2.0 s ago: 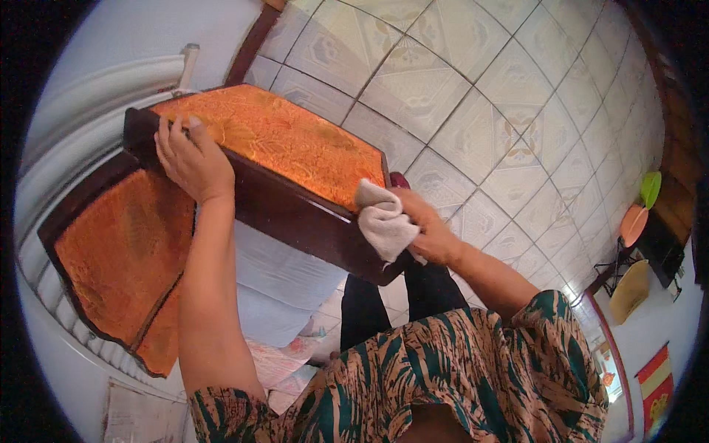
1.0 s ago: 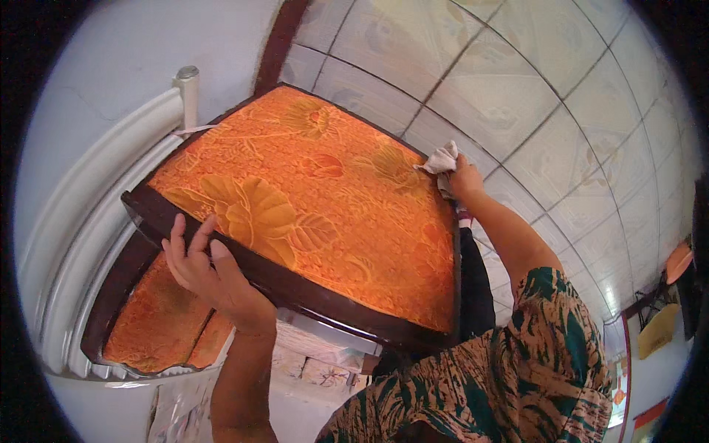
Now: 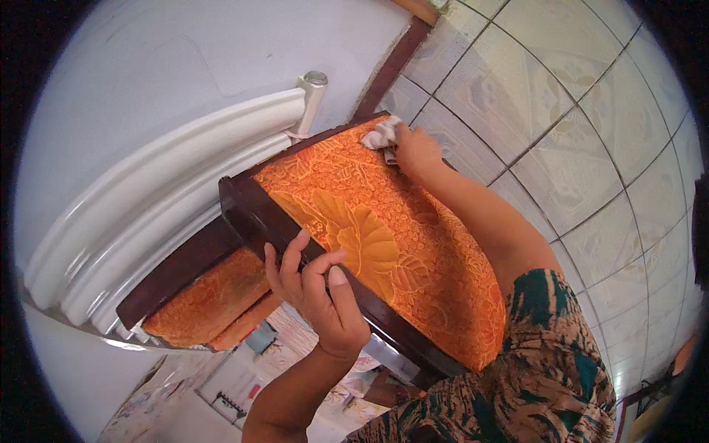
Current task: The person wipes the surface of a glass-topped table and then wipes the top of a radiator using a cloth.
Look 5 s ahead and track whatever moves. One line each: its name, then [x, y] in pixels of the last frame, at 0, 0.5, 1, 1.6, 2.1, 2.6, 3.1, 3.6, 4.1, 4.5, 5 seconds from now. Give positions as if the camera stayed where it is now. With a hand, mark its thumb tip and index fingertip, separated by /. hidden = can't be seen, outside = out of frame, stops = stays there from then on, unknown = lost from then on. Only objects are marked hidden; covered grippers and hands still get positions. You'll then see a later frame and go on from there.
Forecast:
white cleaning cloth: [383, 136] [464, 186] [516, 301] [519, 335] [500, 334] [542, 340] [514, 262] [529, 305] [508, 347] [437, 274] [529, 339]
left hand: [333, 273]/[336, 257] [335, 272]/[338, 258] [333, 249]/[332, 235] [330, 188]/[319, 163] [299, 187]/[299, 170] [239, 205]/[249, 187] [227, 269]/[240, 238] [251, 239]/[256, 210] [405, 312]/[403, 293] [407, 362]/[407, 360] [238, 338]/[219, 336]
right hand: [394, 145]/[394, 126] [471, 198]/[476, 192] [511, 333]/[506, 329] [506, 350]/[505, 337] [477, 351]/[487, 331] [539, 351]/[543, 336] [503, 271]/[502, 273] [532, 305]/[523, 301] [516, 362]/[505, 359] [469, 297]/[440, 281] [540, 358]/[531, 347]

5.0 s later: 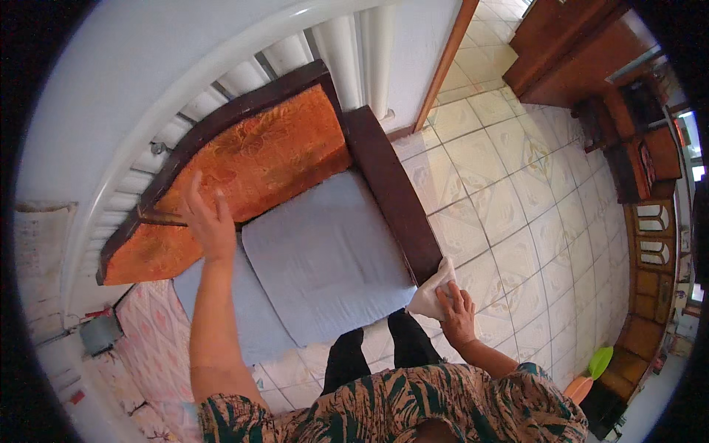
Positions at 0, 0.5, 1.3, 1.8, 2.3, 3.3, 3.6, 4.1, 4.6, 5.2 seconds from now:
white cleaning cloth: [433, 291] [384, 169] [367, 150] [407, 199] outside [369, 5] outside [310, 61] [212, 106] [97, 232]
left hand: [216, 189]/[201, 173] [225, 142]/[214, 116] [235, 144]/[228, 103] [239, 142]/[232, 106] [248, 134]/[240, 100] [250, 138]/[239, 106] [248, 138]/[238, 106] [258, 160]/[243, 134] [291, 415]/[287, 415] [297, 401]/[297, 400]
right hand: [443, 314]/[439, 290] [394, 197]/[392, 165] [380, 164]/[361, 136] [422, 219]/[405, 190] [424, 27]/outside [400, 8]/outside [404, 20]/outside [303, 57]/[313, 47] [200, 110]/[231, 92] [98, 241]/[95, 221]

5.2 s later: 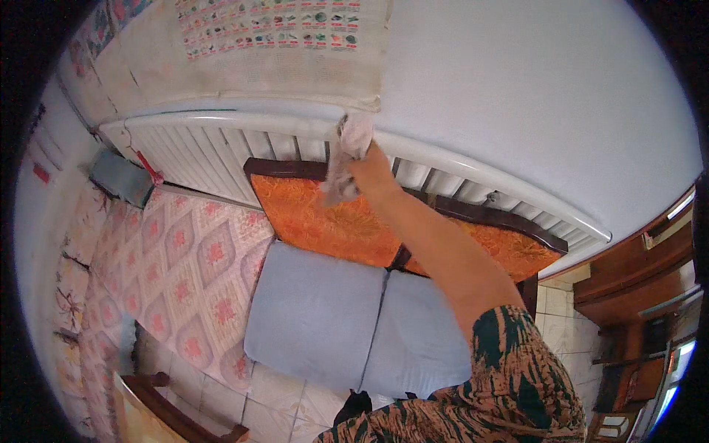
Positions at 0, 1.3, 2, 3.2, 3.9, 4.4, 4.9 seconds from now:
white cleaning cloth: [348, 153] [409, 149] [353, 134] [219, 123] [186, 129] [305, 127] [207, 125]
left hand: [296, 428]/[295, 426] [295, 437]/[294, 436] [238, 402]/[243, 401] [227, 380]/[232, 379] [237, 389]/[242, 391] [241, 404]/[246, 404] [227, 385]/[231, 384]
right hand: [347, 162]/[351, 141] [423, 156]/[423, 130] [367, 140]/[354, 111] [232, 122]/[221, 107] [198, 121]/[193, 111] [317, 133]/[295, 106] [222, 118]/[205, 109]

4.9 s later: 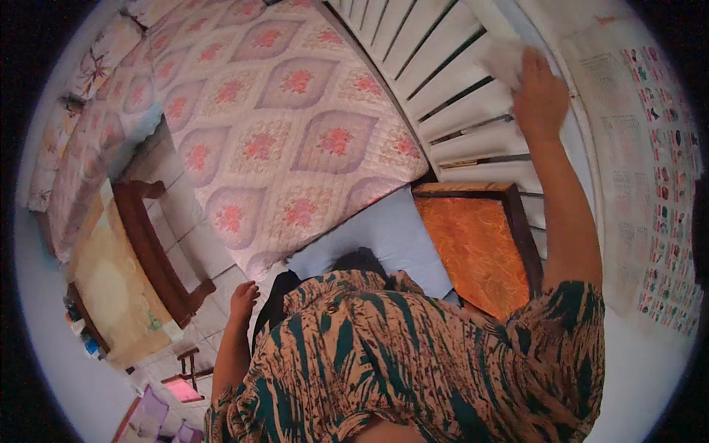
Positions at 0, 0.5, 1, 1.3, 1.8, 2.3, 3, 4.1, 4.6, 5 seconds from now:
white cleaning cloth: [507, 64] [503, 133] [495, 138] [461, 138] [478, 156] [457, 179] [423, 160] [562, 275] [520, 116] [531, 115]
left hand: [253, 286]/[255, 282] [252, 297]/[254, 294] [257, 284]/[258, 280] [256, 316]/[257, 314] [262, 297]/[262, 293] [263, 308]/[265, 306] [260, 303]/[262, 301] [264, 239]/[263, 239] [259, 263]/[258, 263] [256, 273]/[256, 272]
right hand: [529, 86]/[530, 55] [514, 166]/[505, 144] [504, 163]/[498, 155] [465, 155]/[461, 152] [499, 164]/[490, 147] [477, 178]/[474, 174] [456, 159]/[441, 147] [553, 287]/[579, 272] [525, 134]/[536, 105] [518, 132]/[526, 102]

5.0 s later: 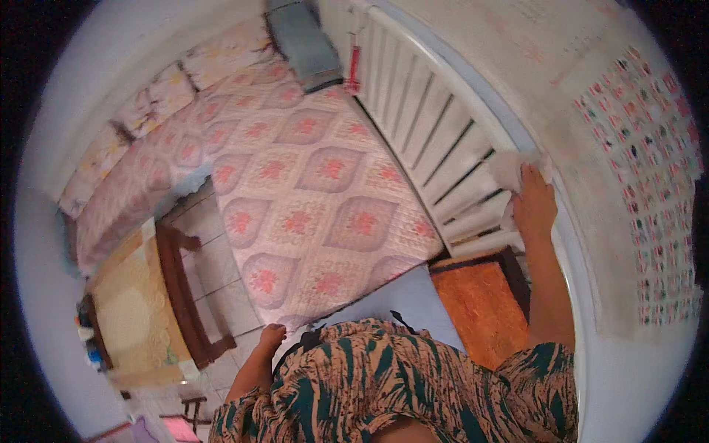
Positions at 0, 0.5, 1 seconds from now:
white cleaning cloth: [515, 173] [564, 326] [519, 203]
left hand: [270, 340]/[270, 339] [284, 303]/[285, 304] [283, 304]/[284, 306]
right hand: [506, 191]/[509, 162] [560, 342]/[579, 320] [525, 234]/[530, 195]

